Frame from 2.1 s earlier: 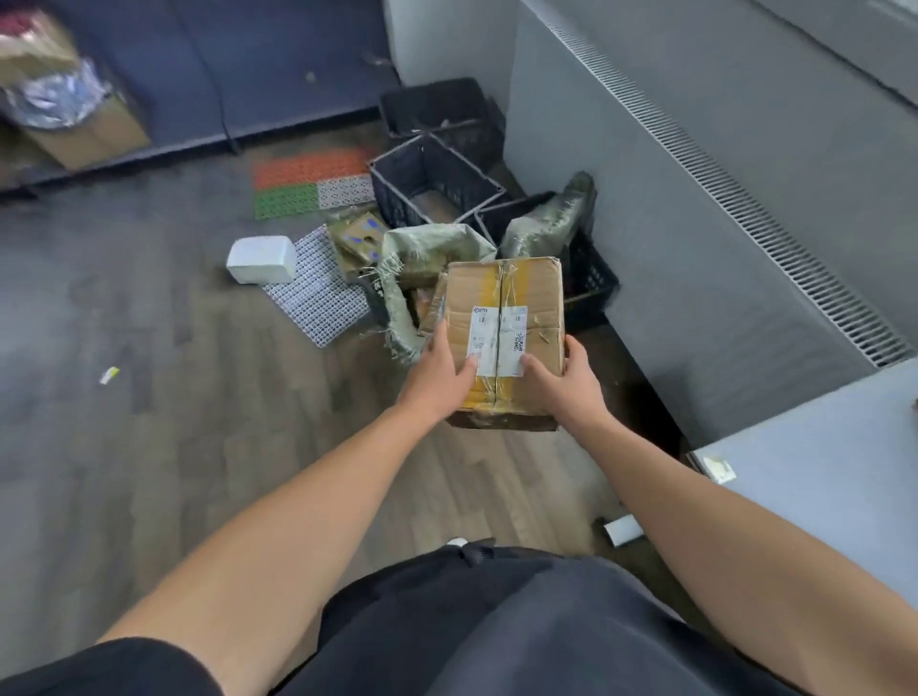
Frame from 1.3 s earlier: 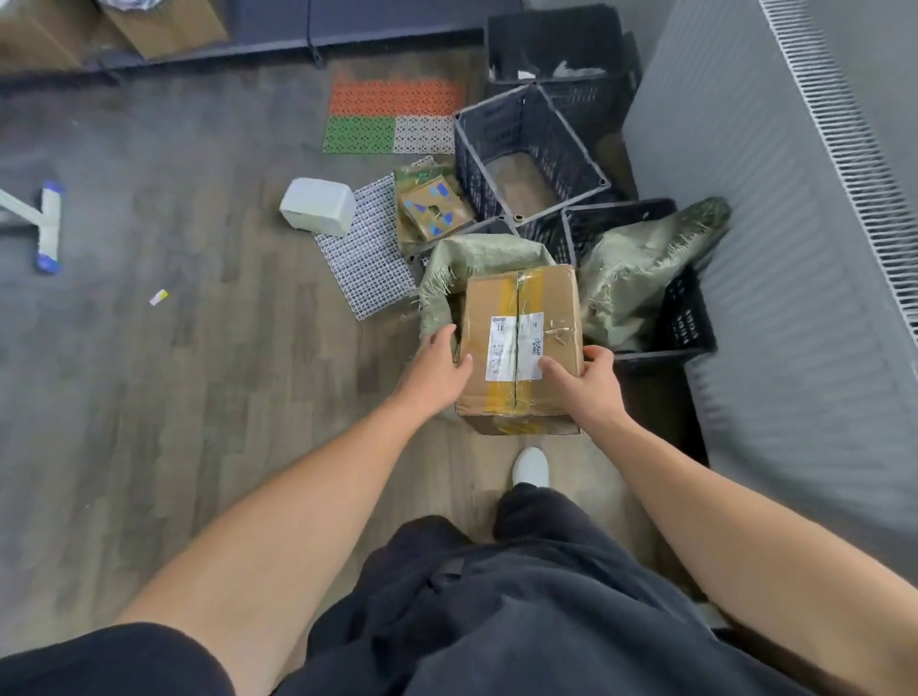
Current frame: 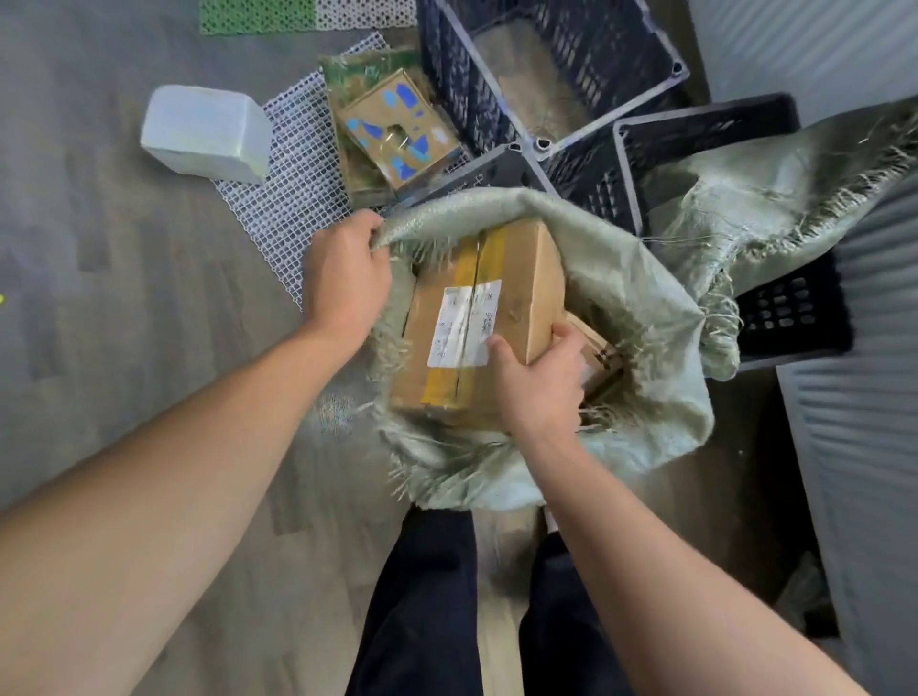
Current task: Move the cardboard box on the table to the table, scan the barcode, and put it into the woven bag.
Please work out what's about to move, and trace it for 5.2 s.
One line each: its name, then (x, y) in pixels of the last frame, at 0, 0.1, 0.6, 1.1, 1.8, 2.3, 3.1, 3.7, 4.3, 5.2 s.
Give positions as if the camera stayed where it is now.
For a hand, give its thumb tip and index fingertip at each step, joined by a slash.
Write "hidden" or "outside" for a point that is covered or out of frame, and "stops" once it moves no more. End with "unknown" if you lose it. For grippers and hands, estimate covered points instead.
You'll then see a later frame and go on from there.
cardboard box with yellow tape stripe: (480, 323) (491, 293) (472, 309) stops
open green woven bag: (538, 344) (537, 331) (492, 327) (481, 337) (498, 319) hidden hidden hidden hidden hidden
left hand: (370, 241)/(381, 232) (365, 232)/(376, 219) (388, 262)/(375, 247) (410, 252)/(395, 201) (405, 176)/(419, 163) (500, 336)/(498, 299) (639, 309)/(634, 254) unknown
right hand: (494, 331)/(555, 320) (502, 295)/(561, 288) (527, 290)/(548, 257) (521, 232)/(538, 166) (608, 184)/(594, 170) (531, 345)/(546, 297) (675, 349)/(702, 301) unknown

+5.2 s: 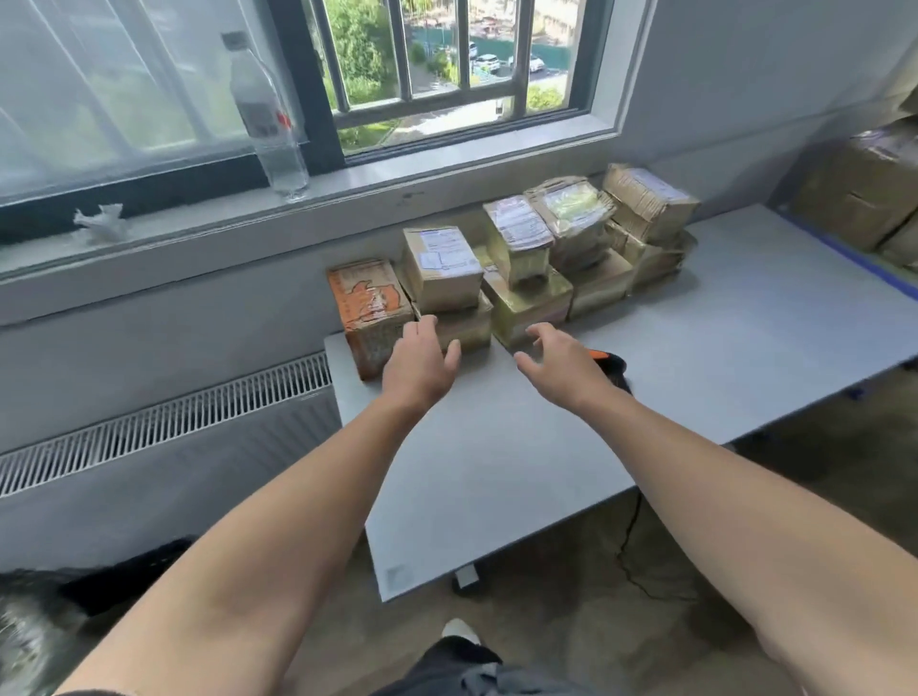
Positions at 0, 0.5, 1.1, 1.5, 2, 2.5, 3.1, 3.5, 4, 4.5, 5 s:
cardboard box with white label and blue-edged sticker: (442, 267) (441, 261) (445, 259) (491, 312) (514, 384) stops
black and orange barcode scanner: (611, 369) (611, 369) (611, 369) (611, 369) (611, 369) (612, 383) (598, 393) (568, 370) (566, 363) (615, 372) (631, 366)
left hand: (454, 340)/(433, 321) (420, 285)/(397, 267) (441, 271)/(419, 251) (491, 345)/(460, 318) (512, 410)/(483, 386) (621, 407)/(610, 382) (577, 386)/(568, 364) (498, 387)/(481, 377) (498, 383)/(480, 372) (579, 384)/(572, 365) (587, 375)/(575, 358)
right hand: (518, 353)/(531, 330) (464, 296)/(478, 273) (460, 272)/(467, 258) (516, 334)/(521, 314) (551, 394)/(545, 378) (631, 386)/(635, 375) (597, 399)/(596, 399) (567, 375)/(568, 382) (562, 369)/(565, 378) (612, 368)/(612, 368) (627, 351)/(635, 340)

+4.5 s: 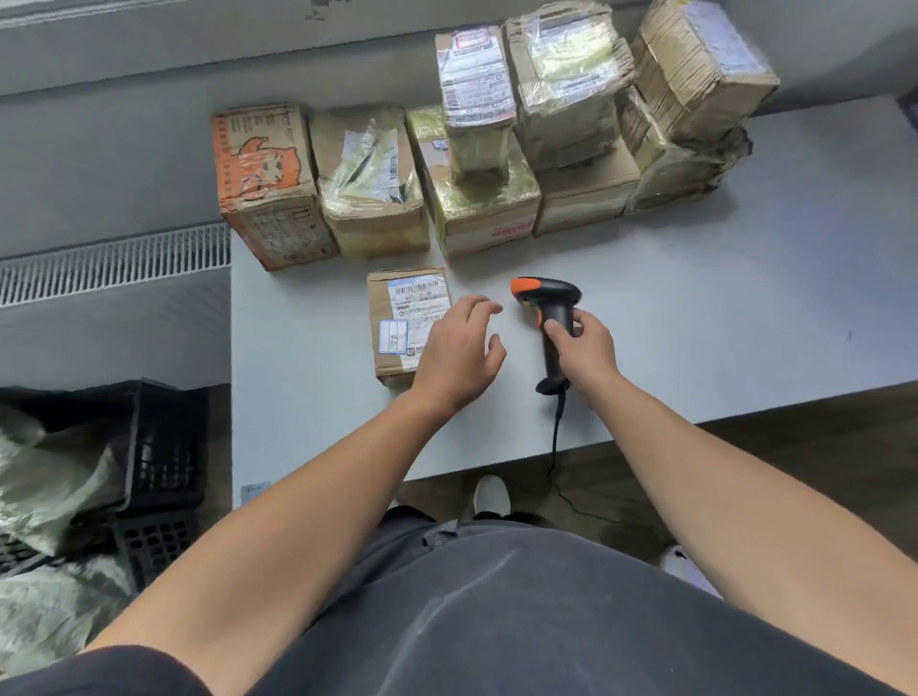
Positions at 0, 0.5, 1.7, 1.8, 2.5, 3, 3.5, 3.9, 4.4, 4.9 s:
cardboard box with white label and blue-edged sticker: (409, 324) (409, 324) (175, 446) (105, 500) outside outside outside outside outside outside
open green woven bag: (57, 617) (57, 617) (57, 617) (57, 617) (57, 617) (57, 617) (57, 617) (57, 617) outside outside
left hand: (492, 337)/(493, 309) (507, 326)/(502, 299) (188, 469)/(129, 446) (120, 521)/(54, 502) outside outside outside outside outside outside
right hand: (551, 320)/(557, 316) (573, 303)/(594, 287) (216, 447)/(228, 395) (154, 493)/(165, 440) outside outside outside outside outside outside

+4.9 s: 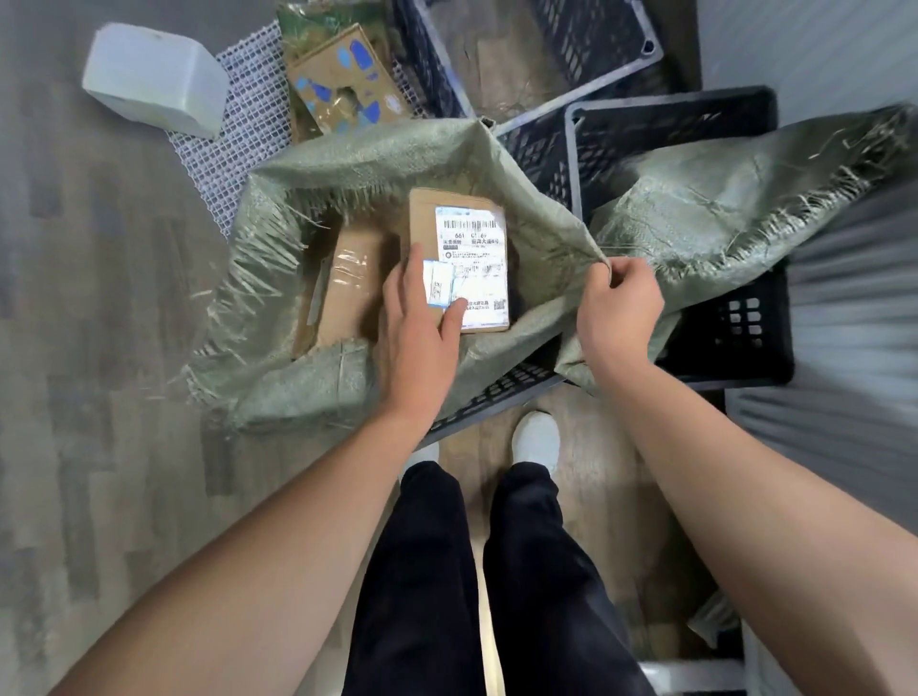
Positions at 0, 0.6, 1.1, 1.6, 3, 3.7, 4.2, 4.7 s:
cardboard box with white label and blue-edged sticker: (459, 263) (520, 278) (525, 297) hidden hidden hidden hidden hidden
open green woven bag: (402, 280) (412, 288) (443, 303) stops
left hand: (458, 295)/(410, 242) (518, 293)/(505, 249) (522, 265)/(495, 219) outside unknown
right hand: (607, 270)/(598, 273) (593, 288)/(592, 285) (619, 293)/(655, 282) outside unknown

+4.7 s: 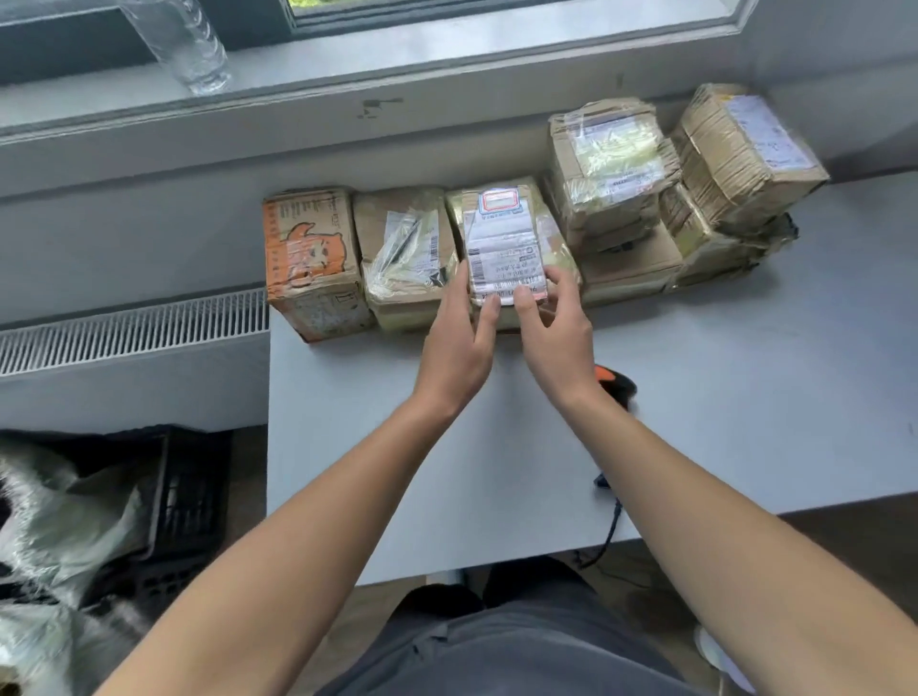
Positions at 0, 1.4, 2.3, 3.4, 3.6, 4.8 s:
narrow cardboard box with red-edged sticker: (505, 248) (451, 438) stops
black and orange barcode scanner: (614, 402) (603, 406) (595, 415) (496, 482) (488, 497) (607, 421)
left hand: (495, 295)/(477, 256) (576, 451)/(563, 405) (581, 434)/(559, 396) (407, 492)/(391, 452) (405, 494)/(389, 451) (548, 435)/(546, 397)
right hand: (520, 289)/(534, 269) (591, 434)/(609, 416) (597, 437)/(600, 432) (476, 499)/(475, 516) (469, 506)/(468, 535) (605, 418)/(609, 414)

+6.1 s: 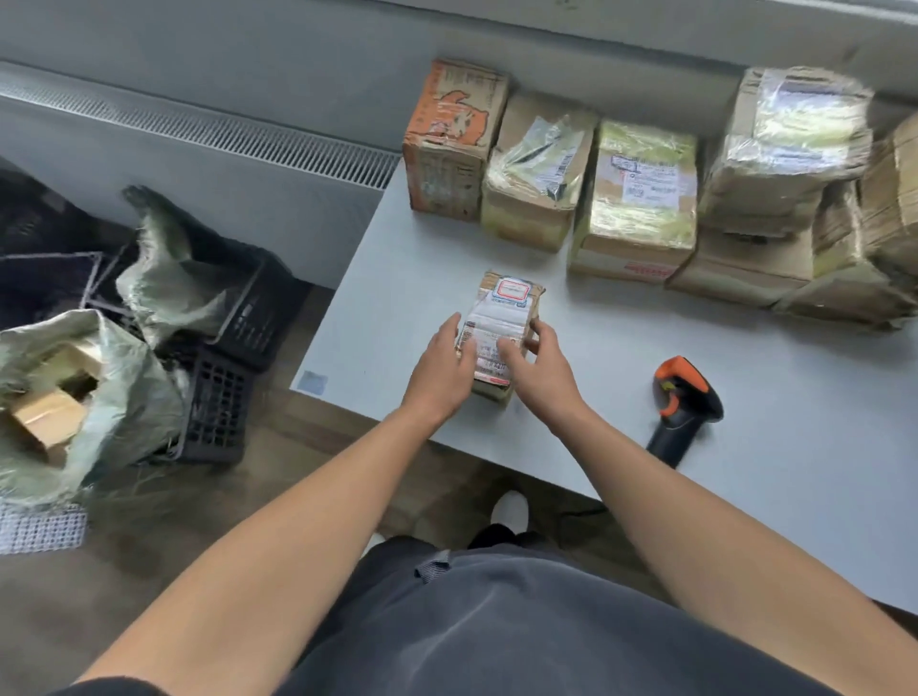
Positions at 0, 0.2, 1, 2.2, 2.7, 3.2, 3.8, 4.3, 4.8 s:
narrow cardboard box with red-edged sticker: (499, 330) (471, 324) outside outside outside outside outside outside outside
open green woven bag: (79, 405) (79, 405) (79, 405) (79, 405) (79, 405) (79, 405) (79, 405) (84, 411) (45, 409)
left hand: (470, 337)/(460, 314) (449, 338)/(447, 318) outside outside outside outside outside outside outside
right hand: (503, 337)/(526, 317) (476, 337)/(494, 306) outside/(10, 423) outside outside outside outside/(9, 376) outside/(26, 373) outside

